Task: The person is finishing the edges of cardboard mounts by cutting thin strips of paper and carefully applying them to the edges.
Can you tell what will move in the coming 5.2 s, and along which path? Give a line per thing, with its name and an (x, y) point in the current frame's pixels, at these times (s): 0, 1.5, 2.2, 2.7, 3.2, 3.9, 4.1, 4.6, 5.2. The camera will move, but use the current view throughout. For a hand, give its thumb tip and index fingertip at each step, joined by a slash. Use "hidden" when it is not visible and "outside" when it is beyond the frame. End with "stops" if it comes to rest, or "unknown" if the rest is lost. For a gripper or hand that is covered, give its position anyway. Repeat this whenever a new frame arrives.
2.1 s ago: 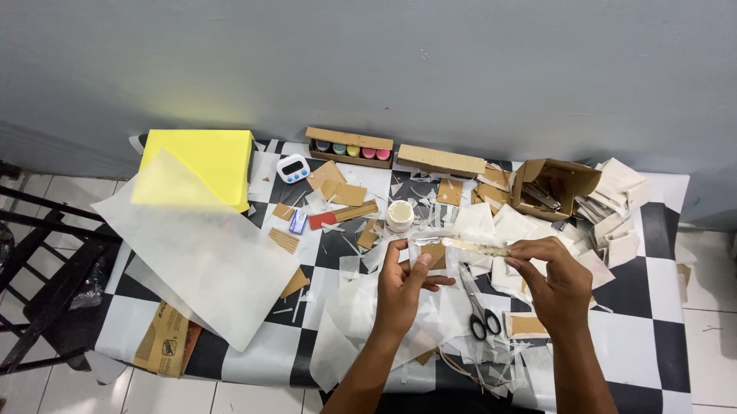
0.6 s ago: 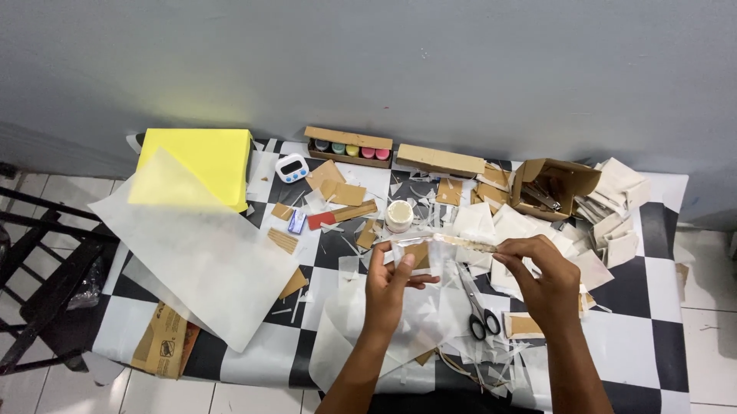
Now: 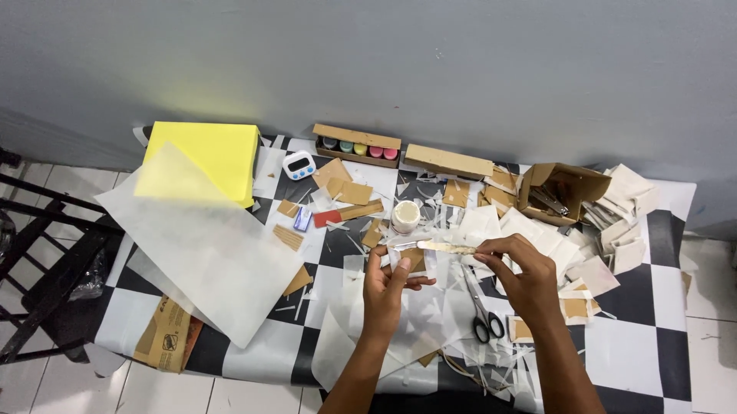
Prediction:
small cardboard mount with white paper edging: (410, 260) (416, 258) (401, 267) (413, 280) (431, 283) (434, 280) (432, 278) stops
flat metal glue spreader: (447, 247) (471, 242) (414, 209) stops
left hand: (404, 263)/(399, 250) (409, 263)/(405, 249) (396, 266)/(393, 258) (408, 275)/(407, 266) (433, 283)/(431, 277) (440, 270)/(439, 273) (439, 267)/(438, 270) (435, 261)/(435, 265) (430, 258)/(432, 259)
right hand: (478, 252)/(476, 248) (504, 247)/(500, 242) (421, 207)/(423, 205) (432, 240)/(424, 242) (446, 273)/(443, 274) (444, 282)/(446, 276) (443, 279)/(446, 274) (444, 283)/(444, 264) (445, 279)/(445, 262)

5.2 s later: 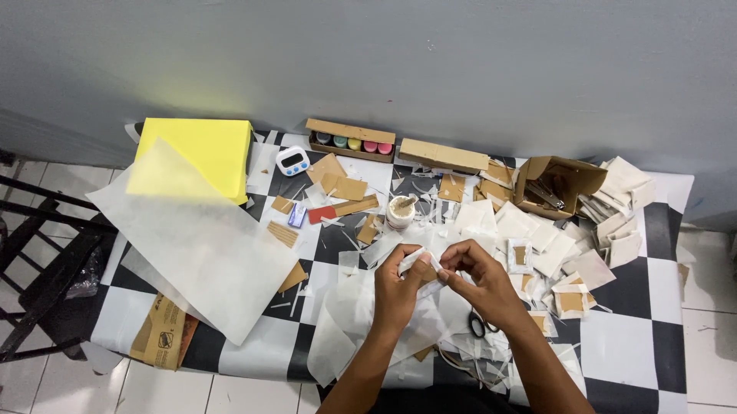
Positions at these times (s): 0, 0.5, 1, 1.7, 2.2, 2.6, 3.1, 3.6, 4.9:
left hand: (425, 255)/(427, 256) (429, 257)/(430, 259) (429, 257)/(431, 258) (422, 258)/(428, 248) (423, 260)/(428, 254) (418, 258)/(431, 256) (422, 263)/(431, 256) (425, 265)/(433, 256) (430, 271)/(425, 244)
right hand: (440, 276)/(440, 259) (440, 271)/(439, 269) (442, 275)/(441, 270) (445, 272)/(435, 256) (443, 271)/(432, 257) (442, 270)/(433, 259) (443, 272)/(433, 260) (445, 273)/(438, 258) (455, 265)/(449, 256)

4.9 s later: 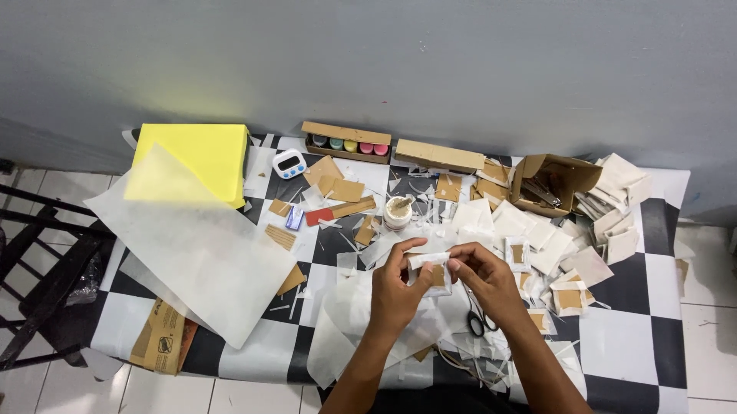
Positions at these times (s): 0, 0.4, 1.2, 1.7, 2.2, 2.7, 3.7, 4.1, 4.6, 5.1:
left hand: (427, 270)/(421, 243) (433, 274)/(428, 248) (430, 264)/(440, 260) (430, 265)/(440, 259) (424, 263)/(437, 255) (424, 264)/(441, 256) (427, 265)/(447, 256) (428, 263)/(447, 253) (435, 264)/(435, 242) (437, 264)/(434, 237)

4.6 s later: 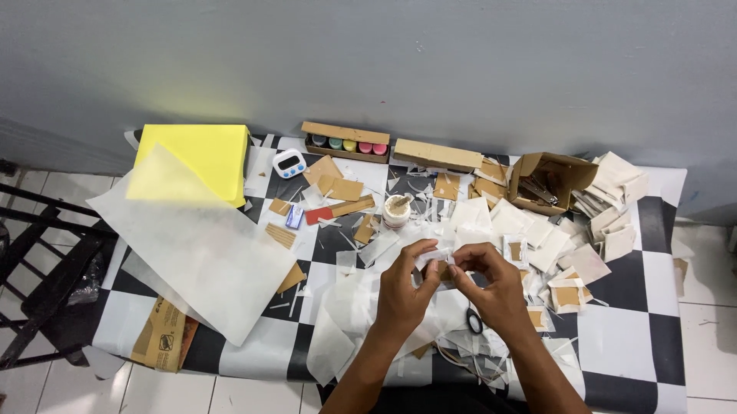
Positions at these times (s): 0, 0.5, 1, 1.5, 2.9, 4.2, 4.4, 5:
small cardboard mount with white paper edging: (435, 268) (434, 270) (431, 269) (438, 271) (386, 265) (387, 258) (406, 256) (427, 260)
flat metal glue spreader: (402, 201) (402, 201) (402, 201) (402, 201) (399, 199) (430, 203) (461, 224) (476, 242)
left hand: (433, 262)/(433, 240) (435, 261)/(432, 235) (429, 261)/(421, 234) (429, 262)/(427, 240) (391, 270)/(387, 255) (392, 266)/(386, 247) (411, 262)/(406, 244) (433, 265)/(426, 245)
right hand: (450, 269)/(456, 258) (451, 273)/(450, 262) (450, 273)/(444, 260) (458, 269)/(448, 257) (402, 205)/(404, 193) (469, 204)/(468, 195) (501, 222)/(499, 214) (513, 245)/(513, 234)

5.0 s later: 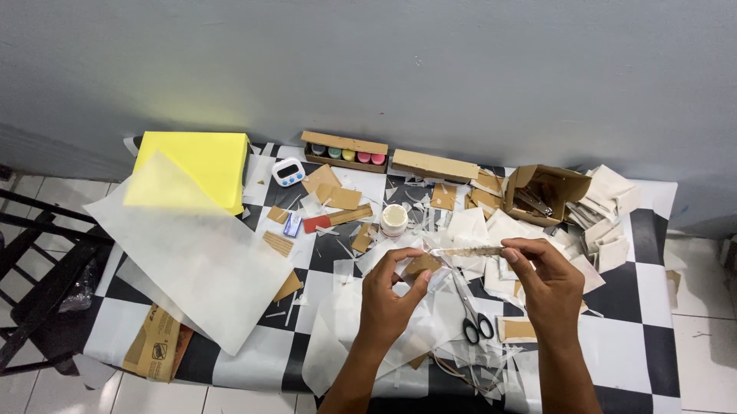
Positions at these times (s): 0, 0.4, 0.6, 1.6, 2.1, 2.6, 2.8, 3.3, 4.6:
small cardboard mount with white paper edging: (421, 268) (425, 269) (428, 273) (428, 273) (423, 269) (425, 272) (421, 270) (429, 277) (431, 280)
flat metal glue spreader: (470, 251) (478, 254) (472, 254) (472, 260) (473, 266) (470, 263) (475, 268) (472, 264) (475, 261)
left hand: (427, 273)/(421, 253) (430, 276)/(425, 255) (432, 281)/(427, 260) (434, 280)/(429, 259) (427, 277)/(422, 255) (429, 280)/(424, 259) (427, 277)/(421, 256) (436, 285)/(431, 263) (438, 288)/(433, 267)
right hand: (506, 254)/(506, 244) (514, 258)/(516, 248) (508, 257)/(508, 247) (509, 271)/(511, 262) (512, 276)/(512, 268) (509, 272)/(507, 263) (514, 276)/(512, 268) (511, 271)/(509, 263) (513, 269)/(515, 260)

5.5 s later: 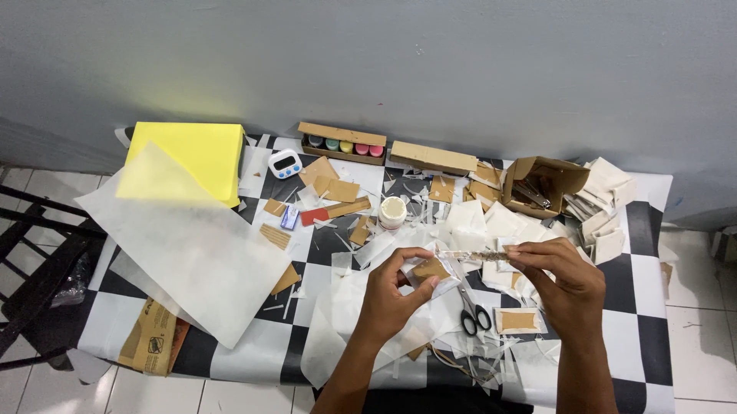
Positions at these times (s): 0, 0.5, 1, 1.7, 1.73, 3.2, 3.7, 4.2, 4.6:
right hand: (512, 264)/(512, 256) (519, 268)/(519, 260) (516, 264)/(518, 257) (502, 276)/(502, 274) (502, 276)/(502, 275) (510, 280)/(511, 278) (514, 275)/(513, 273) stops

